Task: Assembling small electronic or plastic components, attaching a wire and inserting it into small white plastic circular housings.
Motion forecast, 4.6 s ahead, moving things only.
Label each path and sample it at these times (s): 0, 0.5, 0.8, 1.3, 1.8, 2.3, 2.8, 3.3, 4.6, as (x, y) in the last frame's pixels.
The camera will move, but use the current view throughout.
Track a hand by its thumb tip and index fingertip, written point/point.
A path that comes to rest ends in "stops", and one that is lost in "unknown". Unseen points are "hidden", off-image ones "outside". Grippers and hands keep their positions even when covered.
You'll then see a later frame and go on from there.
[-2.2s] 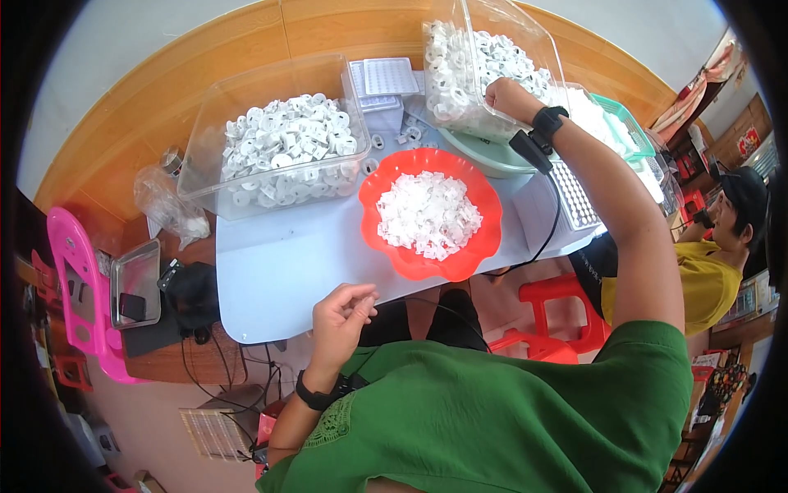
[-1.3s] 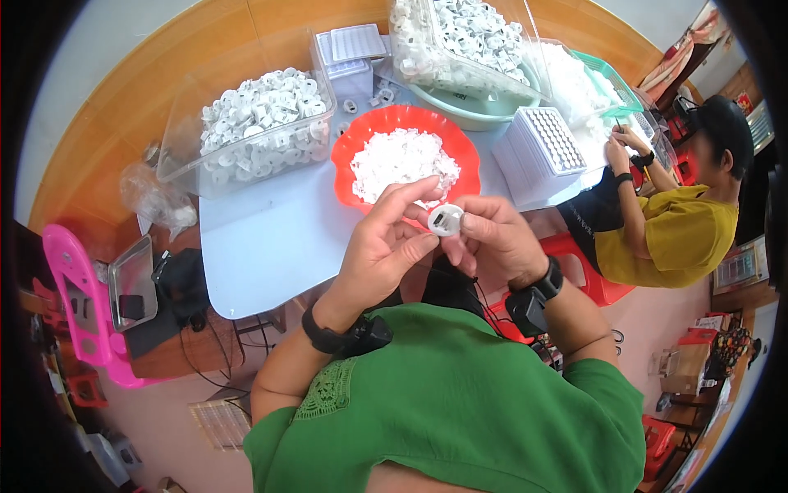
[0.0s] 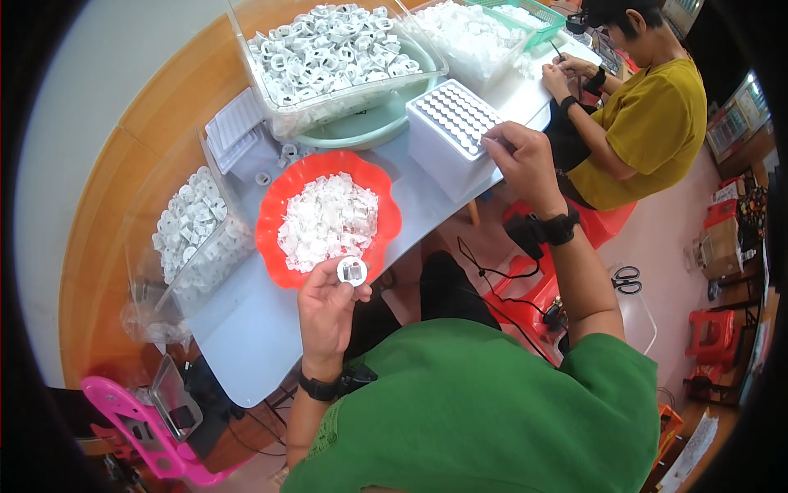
round white plastic housing: (352, 271) (357, 275) (368, 285) (368, 296) (369, 298) (364, 287) (364, 283) (377, 278) (351, 269)
silver button cell battery: hidden (487, 137) (383, 277) (369, 299) (371, 301) (368, 288) (373, 285) (378, 282) hidden
left hand: (348, 285)/(347, 260) (348, 291)/(349, 258) (364, 304)/(361, 269) (372, 312)/(366, 281) (377, 314)/(369, 284) (372, 300)/(366, 272) (369, 296)/(364, 268) (377, 290)/(375, 263) (347, 283)/(347, 257)
right hand: (488, 143)/(491, 138) (492, 141)/(495, 139) (400, 275)/(399, 268) (383, 299)/(383, 296) (385, 301)/(391, 297) (378, 287)/(382, 286) (378, 280)/(384, 278) (401, 258)/(408, 253) (368, 258)/(369, 254)

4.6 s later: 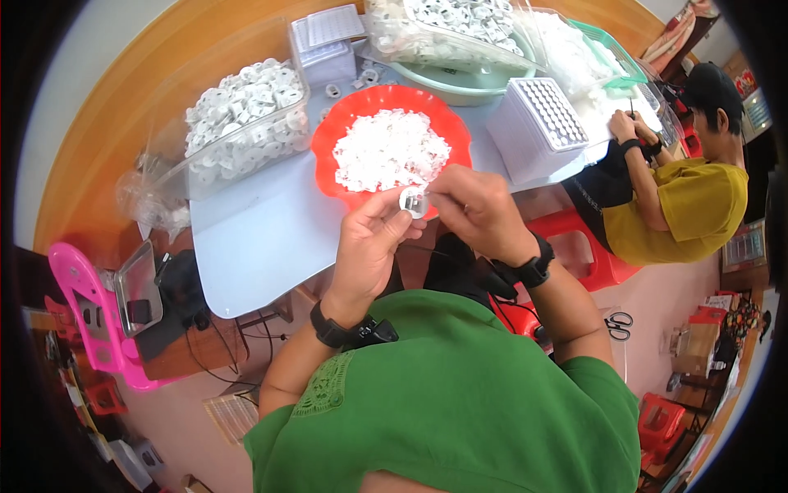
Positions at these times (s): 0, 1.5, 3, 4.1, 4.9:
round white plastic housing: (414, 201) (392, 192) (394, 208) (403, 213) (405, 216)
silver button cell battery: (422, 194) (394, 192) hidden hidden hidden
left hand: (405, 213)/(412, 189) (388, 204)/(392, 182) (393, 218)/(397, 192) (399, 223)/(406, 194) (402, 226)/(409, 199)
right hand: (440, 195)/(443, 191) (412, 195)/(420, 195) (403, 206)/(410, 200) (407, 214)/(411, 208) (413, 213)/(415, 212)

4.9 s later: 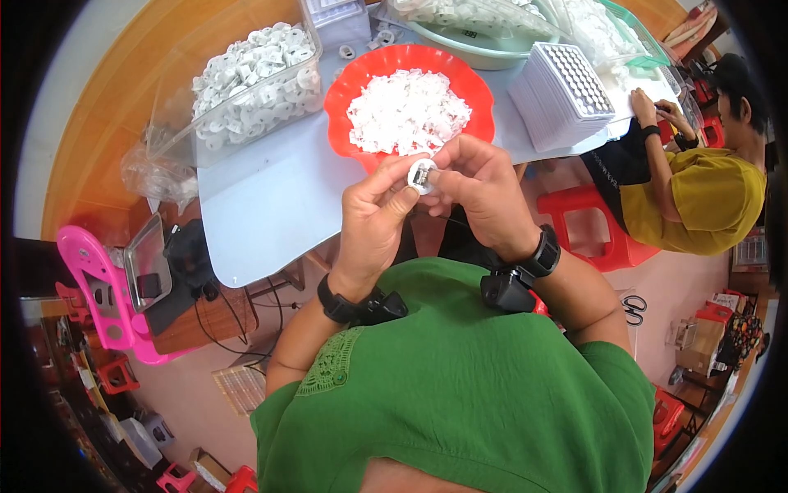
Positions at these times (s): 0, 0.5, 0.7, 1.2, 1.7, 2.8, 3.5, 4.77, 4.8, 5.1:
round white plastic housing: (422, 176) (425, 178) (433, 181) (423, 194) (346, 194) (386, 183) stops
small white plastic cover: hidden hidden hidden hidden hidden (433, 159) (398, 185) (394, 181) stops
left hand: (419, 187)/(427, 158) (428, 195)/(429, 163) (436, 201)/(434, 165) (427, 211)/(428, 179) (336, 204)/(342, 175) (373, 195)/(385, 167) (392, 197)/(396, 169) (389, 187)/(392, 166) stops
right hand: (431, 172)/(434, 173) (437, 190)/(443, 181) (444, 190)/(449, 185) (439, 200)/(443, 199) (428, 144)/(424, 141) (444, 167)/(430, 159) (414, 183)/(410, 177) (411, 188)/(414, 180) (408, 189)/(413, 181) (404, 189)/(414, 186)

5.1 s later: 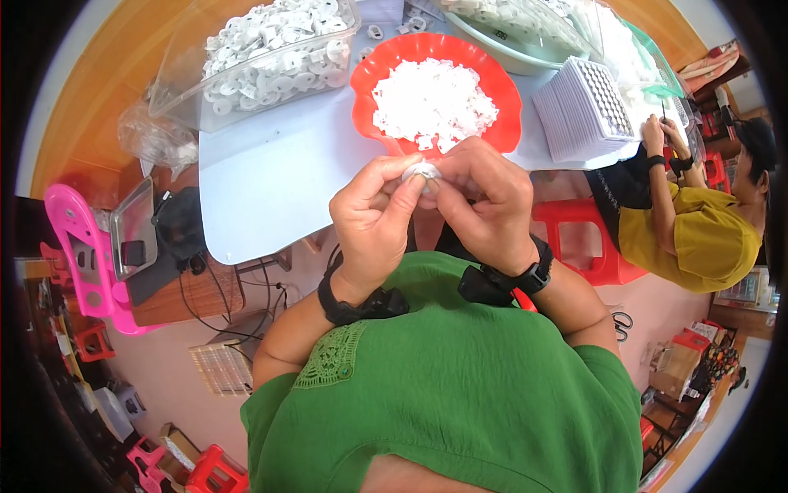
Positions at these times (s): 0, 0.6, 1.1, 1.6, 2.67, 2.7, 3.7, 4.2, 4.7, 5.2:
round white plastic housing: (421, 175) (424, 171) (419, 163) (417, 142) hidden hidden hidden hidden hidden hidden
round white plastic housing: hidden hidden hidden hidden hidden hidden (469, 156) (479, 165) (471, 162) (489, 161)
left hand: (418, 179)/(422, 158) (420, 177)/(422, 150) (418, 169)/(422, 149) (410, 141)/(417, 121) (354, 174)/(351, 155) (354, 173)/(351, 155) (453, 170)/(461, 124) (459, 170)/(472, 142) (463, 172)/(476, 144) (474, 162)/(488, 142)
right hand: (435, 181)/(447, 179) (441, 176)/(444, 176) (430, 172)/(436, 171) (446, 162)/(448, 155) outside outside (508, 176)/(495, 167) (508, 184)/(501, 175) (629, 143)/(631, 140) (623, 132)/(623, 132)

